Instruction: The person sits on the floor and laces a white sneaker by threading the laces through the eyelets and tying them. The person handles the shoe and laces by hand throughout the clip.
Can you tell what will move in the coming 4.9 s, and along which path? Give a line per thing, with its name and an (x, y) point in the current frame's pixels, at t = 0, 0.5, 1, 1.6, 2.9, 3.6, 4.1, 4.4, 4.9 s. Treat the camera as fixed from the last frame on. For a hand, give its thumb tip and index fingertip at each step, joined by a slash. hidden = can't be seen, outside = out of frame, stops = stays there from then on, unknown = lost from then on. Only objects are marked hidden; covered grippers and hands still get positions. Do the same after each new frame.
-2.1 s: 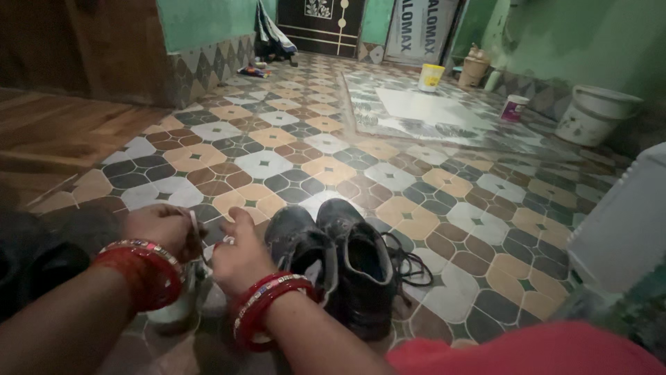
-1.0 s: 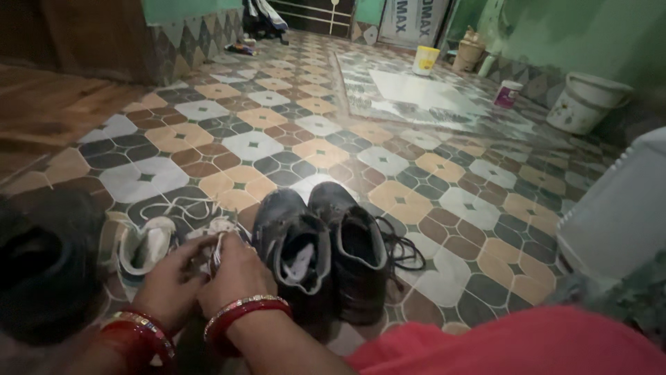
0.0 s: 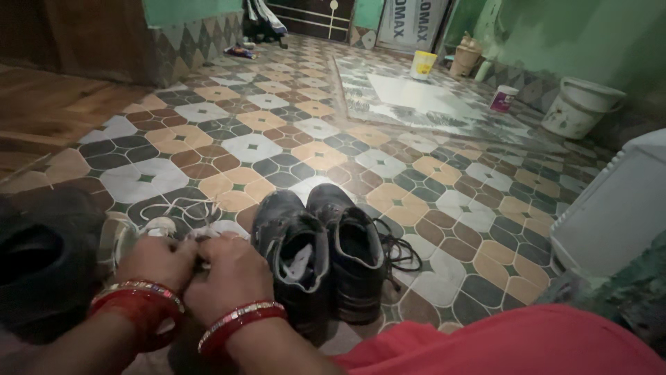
white and grey sneaker: (208, 242) (194, 166) (189, 151) (200, 166) (229, 168) (228, 167) (224, 165) stops
white shoelace: (205, 232) (184, 160) (191, 150) (213, 169) (233, 164) (222, 172) (204, 178) (224, 170) (222, 159)
left hand: (194, 239)/(183, 259) (174, 189)/(170, 181) (193, 197)/(183, 174) (230, 222)/(216, 199) (221, 190)/(231, 155) (193, 171)/(198, 177) (152, 180)/(166, 185) (205, 173)/(183, 148) (217, 170)/(218, 161)
right hand: (197, 267)/(195, 254) (195, 190)/(205, 196) (201, 185)/(196, 180) (235, 180)/(238, 187) (251, 181)/(254, 183) (258, 176)/(261, 180) (254, 180)/(257, 181) (250, 179)/(254, 179) (248, 176)/(252, 177)

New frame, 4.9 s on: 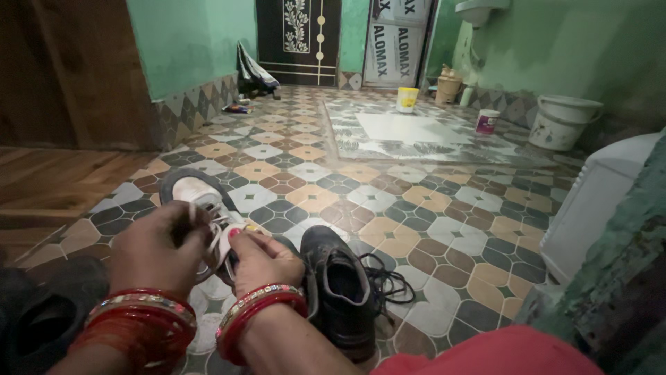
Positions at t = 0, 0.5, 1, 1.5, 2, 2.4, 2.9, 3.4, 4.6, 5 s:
white and grey sneaker: (213, 221) (216, 218) (217, 216) (219, 217) (217, 215) (212, 220) (229, 209) (228, 210) (222, 210) (204, 202)
white shoelace: (208, 221) (205, 217) (201, 213) (204, 223) (204, 222) (195, 231) (223, 211) (218, 214) (220, 207) (209, 201)
left hand: (204, 231)/(206, 223) (208, 229)/(196, 221) (211, 224)/(203, 218) (187, 224)/(168, 211) (176, 239)/(167, 223) (168, 262)/(162, 248) (230, 236)/(213, 242) (202, 228)/(201, 236) (215, 215)/(205, 193) (201, 210)/(190, 210)
right hand: (235, 232)/(239, 232) (237, 230)/(243, 229) (237, 232)/(243, 232) (245, 228)/(250, 229) (248, 229)/(252, 229) (244, 233)/(249, 234) (258, 220)/(260, 220) (258, 223)/(260, 223) (249, 218)/(249, 220) (236, 213)/(238, 214)

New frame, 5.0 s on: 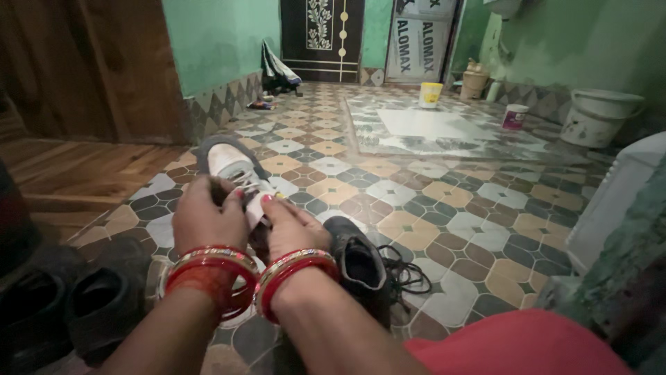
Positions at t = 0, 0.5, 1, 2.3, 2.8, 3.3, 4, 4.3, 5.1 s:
white and grey sneaker: (241, 185) (240, 190) (222, 223) (247, 268) (242, 264) (238, 249) (185, 248) (207, 244) (225, 255)
white shoelace: (246, 185) (238, 191) (230, 242) (243, 213) (236, 215) (256, 216) (248, 240) (218, 233) (208, 232)
left hand: (238, 193)/(229, 193) (231, 195)/(225, 197) (222, 208)/(225, 227) (211, 210)/(222, 217) (184, 231)/(170, 224) (213, 222)/(213, 252) (193, 240)/(191, 262) (205, 235)/(183, 249) (229, 238)/(208, 227)
right hand: (270, 197)/(271, 197) (260, 202)/(263, 203) (237, 229)/(257, 237) (282, 212)/(288, 216) (274, 208)/(281, 209) (283, 198)/(287, 201) (303, 190)/(308, 196) (249, 232)/(283, 204) (237, 231)/(238, 229)

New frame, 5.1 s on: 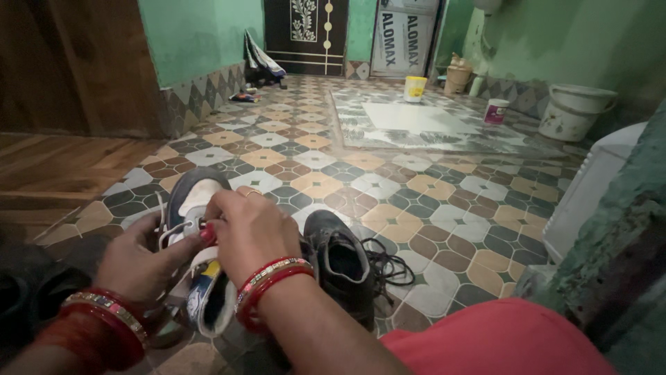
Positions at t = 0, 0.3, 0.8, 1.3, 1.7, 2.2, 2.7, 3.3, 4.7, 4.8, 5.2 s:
white and grey sneaker: (202, 250) (203, 253) (201, 257) (201, 236) (204, 244) (193, 238) (206, 239) (198, 236) (217, 244) stops
white shoelace: (181, 226) (182, 227) (189, 234) (209, 205) (183, 209) (155, 211) (174, 210) (195, 205) (220, 218) (219, 217) (224, 212)
left hand: (206, 232)/(183, 222) (209, 230)/(189, 220) (205, 234)/(174, 227) (198, 214)/(184, 216) (206, 219)/(194, 220) (206, 219)/(189, 221) (209, 214)/(198, 214) (192, 214)/(176, 218) (221, 225)/(204, 221) (221, 224)/(205, 222) (222, 218)/(214, 219)
right hand: (212, 225)/(213, 223) (214, 223)/(216, 223) (199, 221)/(212, 236) (228, 199)/(246, 205) (204, 200)/(205, 215) (196, 201)/(188, 209) (209, 205)/(212, 212) (217, 168)/(216, 183) (231, 216)/(237, 218) (228, 215)/(230, 217) (227, 212)/(223, 213)

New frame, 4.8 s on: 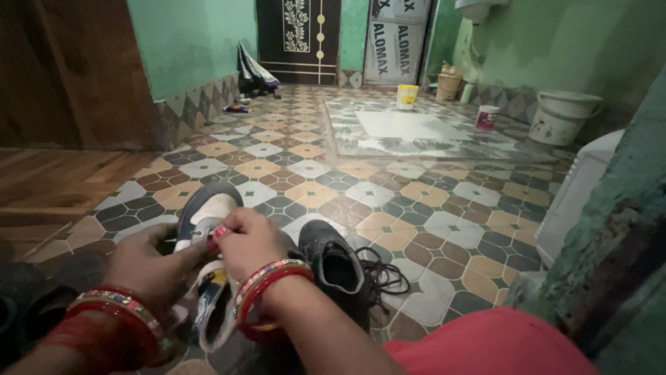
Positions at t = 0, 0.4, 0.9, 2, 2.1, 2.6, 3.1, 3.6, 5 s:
white and grey sneaker: (209, 260) (208, 261) (196, 255) (198, 250) (197, 250) (195, 250) (206, 258) (199, 258) (190, 222)
white shoelace: (210, 234) (216, 229) (219, 236) (208, 222) (206, 222) (213, 234) (221, 246) (228, 259) (228, 284)
left hand: (212, 242)/(196, 239) (213, 235)/(206, 236) (207, 230)/(201, 221) (184, 205)/(183, 219) (181, 205)/(182, 222) (197, 207)/(187, 229) (215, 233)/(198, 238) (199, 218)/(207, 239) (187, 199)/(180, 204)
right hand: (219, 232)/(221, 234) (218, 230)/(214, 231) (223, 220)/(219, 218) (208, 213)/(212, 221) (208, 213)/(211, 219) (214, 209)/(214, 220) (213, 211)/(204, 220) (208, 208)/(201, 223) (203, 213)/(216, 206)

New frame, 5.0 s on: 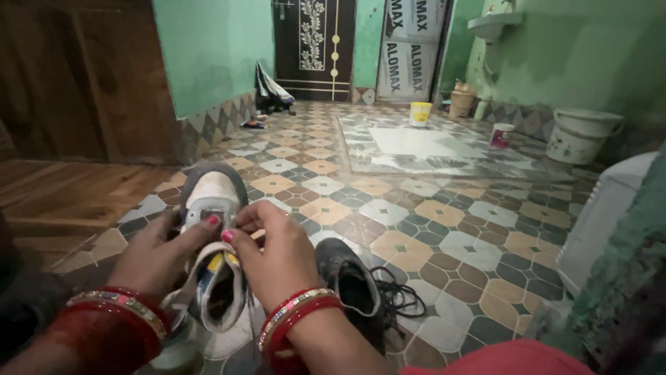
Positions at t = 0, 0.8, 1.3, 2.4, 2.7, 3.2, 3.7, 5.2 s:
white and grey sneaker: (213, 240) (211, 256) (209, 256) (181, 237) (184, 243) (191, 251) (198, 245) (197, 257)
white shoelace: (250, 302) (235, 305) (229, 241) hidden hidden hidden hidden (207, 324)
left hand: (213, 218)/(205, 221) (213, 234)/(202, 224) (205, 238)/(197, 244) (179, 228)/(168, 232) (186, 239)/(153, 242) (187, 227)/(171, 227) (199, 249)/(175, 213) (194, 256)/(167, 218)
right hand: (228, 233)/(240, 226) (220, 253)/(244, 250) (226, 249)/(242, 231) (174, 258)/(202, 238) (202, 274)/(204, 265) (209, 269)/(206, 241) (228, 254)/(212, 226) (210, 250)/(219, 259)

